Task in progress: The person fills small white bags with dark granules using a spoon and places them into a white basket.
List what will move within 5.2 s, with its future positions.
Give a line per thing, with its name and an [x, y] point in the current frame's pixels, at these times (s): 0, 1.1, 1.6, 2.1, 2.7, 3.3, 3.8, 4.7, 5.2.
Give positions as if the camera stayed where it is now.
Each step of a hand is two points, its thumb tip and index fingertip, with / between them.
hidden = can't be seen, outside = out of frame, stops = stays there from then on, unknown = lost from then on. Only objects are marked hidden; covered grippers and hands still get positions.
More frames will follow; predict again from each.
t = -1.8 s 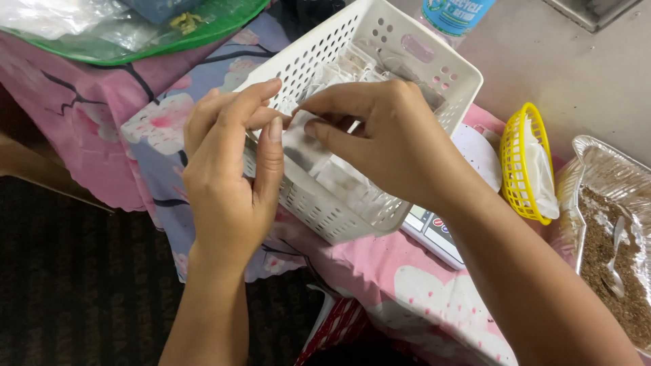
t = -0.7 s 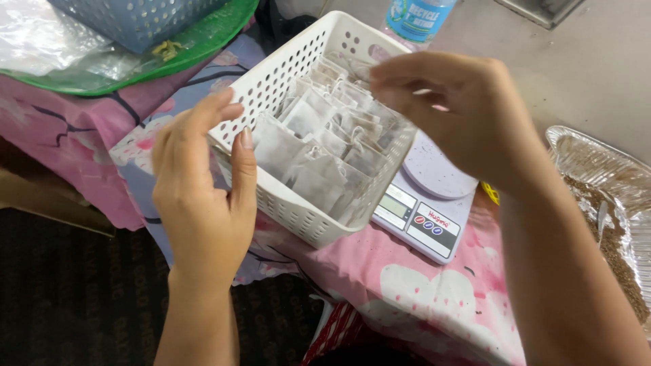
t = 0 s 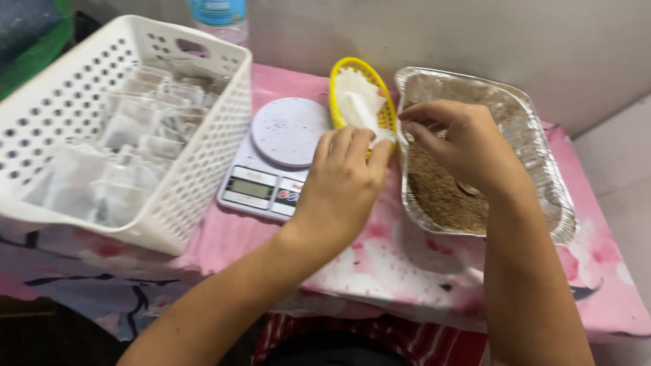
small white drawstring bag: hidden hidden hidden [381, 114] [419, 142] [416, 129] [450, 125] [491, 129] [502, 181]
foil tray of dark granules: [480, 158] [485, 158] [514, 159] [514, 159] [514, 159] [514, 159] [514, 159] [514, 159] [489, 168]
yellow basket of empty bags: [362, 104] [388, 117] [398, 110] stops
clear plastic pack of white bags: [361, 112] [361, 112] [361, 112] [386, 131] [398, 145] [399, 148] [414, 139] stops
left hand: [377, 162]/[385, 145] [357, 143]/[352, 118] [384, 125]/[390, 106] [386, 126]/[382, 128] [419, 133]/[409, 138] [404, 113]/[405, 121] [447, 140]/[436, 112] [476, 145]/[466, 143] [478, 173]/[471, 174]
right hand: [408, 127]/[401, 119] [565, 182]/[562, 149] [518, 137]/[514, 113] [488, 133]/[483, 120] [432, 143]/[434, 133] [433, 141]/[445, 139] [461, 132]/[465, 139] [512, 130]/[508, 119] [559, 185]/[558, 154]

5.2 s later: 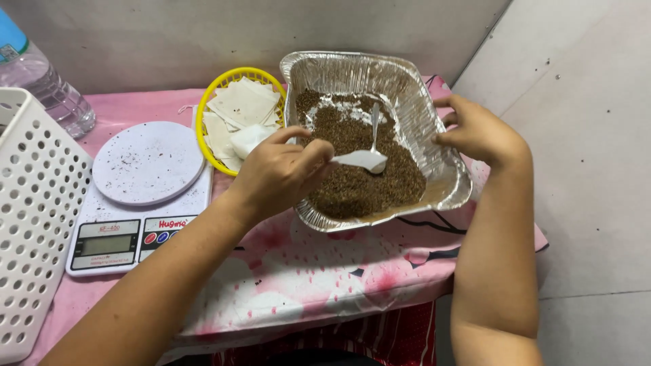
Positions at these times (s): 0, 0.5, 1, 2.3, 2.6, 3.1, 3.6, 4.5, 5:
small white drawstring bag: [358, 160] [381, 127] [351, 110] [346, 104] [347, 121] [338, 137] [336, 112] [217, 97] [233, 59]
foil tray of dark granules: [371, 140] [370, 157] [367, 156] [366, 154] [366, 154] [363, 158] [350, 145] [363, 128] [367, 129]
left hand: [333, 158]/[326, 162] [360, 133]/[346, 130] [341, 121]/[333, 123] [337, 115]/[328, 117] [337, 132]/[331, 134] [327, 146]/[318, 147] [322, 129]/[316, 129] [214, 106]/[205, 109] [246, 81]/[234, 80]
right hand: [435, 139]/[429, 108] [410, 90]/[404, 74] [433, 63]/[427, 55] [381, 132]/[371, 112] [393, 162]/[386, 156] [427, 127]/[438, 99] [395, 115]/[399, 91] [322, 233]/[305, 205] [349, 159]/[343, 138]

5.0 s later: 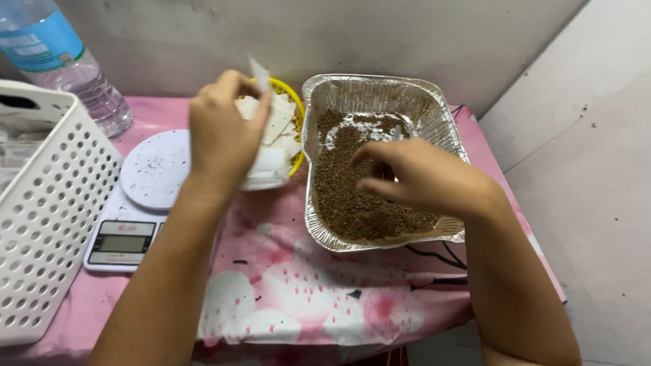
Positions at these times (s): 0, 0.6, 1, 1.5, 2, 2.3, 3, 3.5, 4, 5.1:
small white drawstring bag: [259, 76] [380, 145] [373, 141] [377, 147] [375, 148] [374, 146] [373, 146] [373, 145] [366, 147] [374, 147]
left hand: [269, 97]/[258, 96] [381, 146]/[374, 149] [371, 139]/[373, 144] [373, 140]/[374, 144] [373, 141]/[374, 144] [375, 142]/[374, 143] [374, 141]/[374, 142] [374, 147]/[370, 149] [368, 149]/[362, 152] [372, 149]/[365, 147]
right hand: [359, 187]/[357, 163] [385, 159]/[381, 147] [381, 155]/[379, 142] [377, 152]/[379, 142] [378, 151]/[378, 144] [379, 147]/[377, 140] [380, 149]/[377, 140] [381, 148]/[378, 139] [379, 156]/[372, 148] [398, 124]/[389, 122]

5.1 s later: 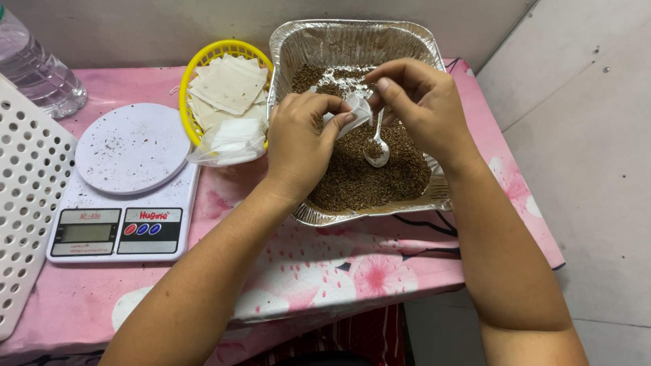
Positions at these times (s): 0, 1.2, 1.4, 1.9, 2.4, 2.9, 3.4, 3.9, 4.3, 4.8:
small white drawstring bag: [354, 112] [358, 121] [357, 118] [352, 119] [343, 117] [326, 123] [327, 133] stops
metal spoon: [377, 139] [391, 134] [383, 134] [381, 124] [364, 141] [365, 124] [395, 105] [393, 104] [400, 94] [409, 86]
left hand: [351, 115]/[344, 113] [354, 123]/[354, 119] [351, 119]/[350, 115] [346, 114]/[344, 114] [335, 119]/[332, 115] [319, 120]/[317, 118] [320, 131]/[319, 131] stops
right hand: [379, 83]/[368, 81] [400, 111]/[395, 108] [393, 104]/[392, 104] [400, 122]/[393, 101] [404, 136]/[384, 125] [397, 96]/[385, 104] [421, 60]/[407, 81] [428, 52]/[410, 79] [448, 44]/[425, 69] [466, 31]/[440, 58]

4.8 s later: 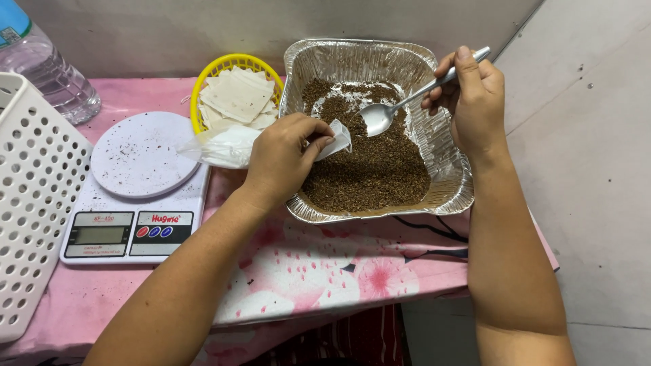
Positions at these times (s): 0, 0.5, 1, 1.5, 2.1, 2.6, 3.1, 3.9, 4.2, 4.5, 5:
metal spoon: [412, 98] [405, 102] [403, 103] [412, 92] [417, 89] [418, 93] [407, 112] [398, 117] [401, 114] [417, 97] [414, 98]
left hand: [331, 139]/[328, 138] [330, 142]/[329, 139] [330, 142]/[331, 140] [330, 140]/[330, 138] [330, 137]/[331, 132] [333, 140]/[331, 138] [333, 139]/[331, 135] [331, 136]/[332, 133] [333, 130]/[336, 126] [334, 140]/[336, 137] [335, 140]/[335, 138]
right hand: [462, 49]/[439, 73] [446, 55]/[424, 79] [448, 62]/[423, 88] [473, 52]/[442, 74] [474, 50]/[439, 77] [472, 58]/[447, 72] [431, 68]/[417, 90] [424, 70]/[409, 94] [431, 66]/[414, 90] [466, 50]/[441, 74] [460, 49]/[434, 77]

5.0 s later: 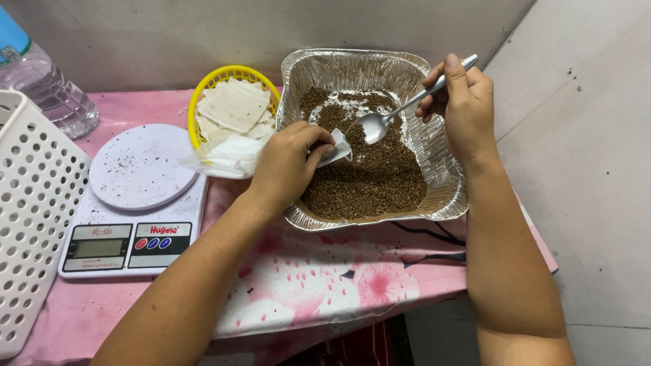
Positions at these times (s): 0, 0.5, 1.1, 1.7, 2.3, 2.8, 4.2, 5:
metal spoon: [407, 105] [404, 106] [398, 108] [390, 123] [388, 124] [402, 109] [416, 121] [410, 140]
left hand: [331, 147]/[331, 145] [330, 148]/[331, 147] [331, 148]/[331, 147] [330, 135]/[332, 131] [330, 147]/[333, 140] [335, 147]/[332, 143] [331, 144]/[329, 139] [338, 143]/[337, 141]
right hand: [450, 56]/[426, 84] [442, 60]/[418, 87] [440, 63]/[416, 89] [410, 77]/[399, 104] [408, 81]/[395, 104] [445, 60]/[423, 85] [447, 74]/[429, 97] [438, 111]/[451, 111]

